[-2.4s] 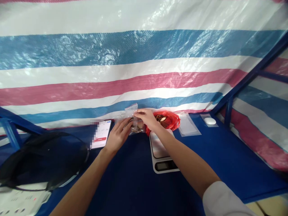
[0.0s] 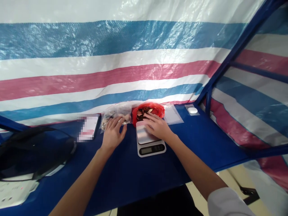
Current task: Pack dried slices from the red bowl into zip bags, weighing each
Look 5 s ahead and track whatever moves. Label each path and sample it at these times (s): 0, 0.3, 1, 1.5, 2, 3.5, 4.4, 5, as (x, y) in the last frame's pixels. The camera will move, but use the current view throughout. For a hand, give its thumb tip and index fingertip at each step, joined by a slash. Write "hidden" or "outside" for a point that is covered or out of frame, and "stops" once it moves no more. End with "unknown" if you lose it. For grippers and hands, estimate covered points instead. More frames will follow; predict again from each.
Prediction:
clear zip bag: (172, 115) (172, 115) (172, 115) (172, 115) (172, 114) (153, 123) (139, 128) (139, 122)
left hand: (125, 125)/(127, 118) (132, 132)/(133, 125) (134, 135)/(134, 126) (134, 135)/(134, 127) (134, 135)/(133, 127) (147, 115)/(149, 115) (137, 116)/(136, 115) (139, 111)/(139, 113)
right hand: (146, 124)/(142, 120) (166, 127)/(162, 122) (166, 130)/(163, 124) (166, 129)/(164, 123) (169, 120)/(167, 117) (158, 115)/(155, 115) (143, 109)/(140, 109) (145, 111)/(144, 112)

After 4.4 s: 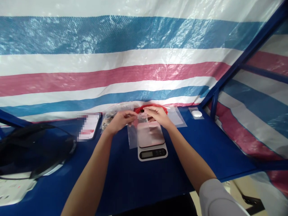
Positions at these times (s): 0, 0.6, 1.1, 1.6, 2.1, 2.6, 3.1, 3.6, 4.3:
clear zip bag: (140, 131) (141, 123) (139, 127) (139, 127) (142, 124) (145, 122) (144, 123) (144, 125) (141, 121)
left hand: (139, 118)/(138, 117) (141, 113)/(140, 115) (141, 113)/(141, 119) (142, 117)/(140, 122) (145, 118)/(142, 109) (154, 127)/(142, 106) (148, 121)/(143, 109) (150, 123)/(146, 110) (146, 119)/(142, 109)
right hand: (145, 111)/(142, 110) (147, 113)/(146, 113) (144, 118)/(143, 119) (146, 117)/(146, 119) (147, 116)/(148, 118) (145, 115)/(146, 117) (149, 113)/(149, 116) (143, 119)/(143, 120) (146, 113)/(144, 112)

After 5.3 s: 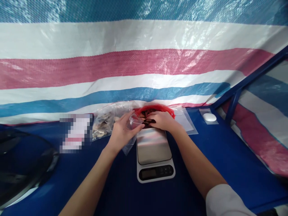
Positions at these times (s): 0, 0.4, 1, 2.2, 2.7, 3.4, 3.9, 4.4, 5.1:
clear zip bag: (132, 133) (132, 134) (133, 134) (135, 134) (137, 136) (138, 133) (132, 135) (133, 135) (136, 135)
dark dried slice: (150, 121) (149, 121) (148, 122) (144, 121) (142, 126) hidden hidden hidden hidden
left hand: (144, 125)/(136, 111) (143, 125)/(137, 111) (144, 124)/(137, 111) (148, 129)/(144, 113) (151, 133)/(146, 115) (146, 129)/(142, 112) (142, 127)/(137, 111) (144, 129)/(139, 112) (146, 130)/(144, 114)

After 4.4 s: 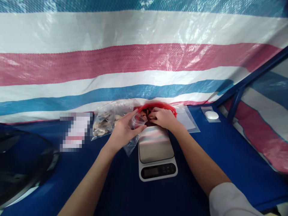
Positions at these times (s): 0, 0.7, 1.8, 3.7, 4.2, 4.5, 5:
clear zip bag: (135, 133) (137, 133) (127, 131) (132, 132) (139, 134) stops
pale dried slice: hidden hidden hidden (152, 109) (142, 122) hidden hidden
left hand: (146, 126)/(140, 109) (148, 128)/(145, 111) (138, 124)/(135, 109) (142, 126)/(139, 110) (149, 129)/(146, 111) (151, 131)/(146, 109) (151, 131)/(147, 111)
right hand: (150, 119)/(149, 118) (150, 117)/(147, 116) (147, 118)/(143, 119) (154, 110)/(149, 108) (145, 123)/(144, 128) (143, 126)/(139, 127) (143, 128)/(141, 130)

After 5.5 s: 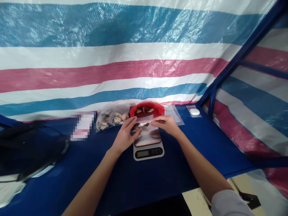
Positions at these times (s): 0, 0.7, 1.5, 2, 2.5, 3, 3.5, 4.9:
clear zip bag: (144, 127) (148, 130) (148, 129) (148, 129) (148, 129) (147, 130) (138, 125) (123, 119)
left hand: (141, 130)/(139, 118) (140, 133)/(140, 125) (129, 140)/(129, 131) (129, 140)/(128, 131) (127, 137)/(127, 130) (153, 136)/(148, 119) (142, 126)/(139, 114) (132, 116)/(129, 109)
right hand: (151, 124)/(150, 123) (161, 130)/(160, 128) (168, 129)/(165, 123) (168, 129)/(165, 123) (168, 127)/(165, 123) (155, 125)/(155, 122) (145, 117)/(143, 113) (141, 115)/(138, 116)

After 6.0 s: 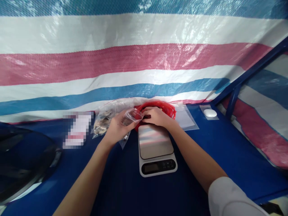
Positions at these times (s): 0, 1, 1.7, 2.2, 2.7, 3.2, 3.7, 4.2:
clear zip bag: (129, 125) (135, 130) (137, 130) (143, 128) (155, 134) stops
left hand: (139, 121)/(136, 110) (147, 127)/(146, 115) (148, 125)/(146, 114) (150, 132)/(144, 113) (147, 143)/(145, 128) (135, 141)/(135, 129) (133, 146)/(133, 133) (133, 145)/(131, 132)

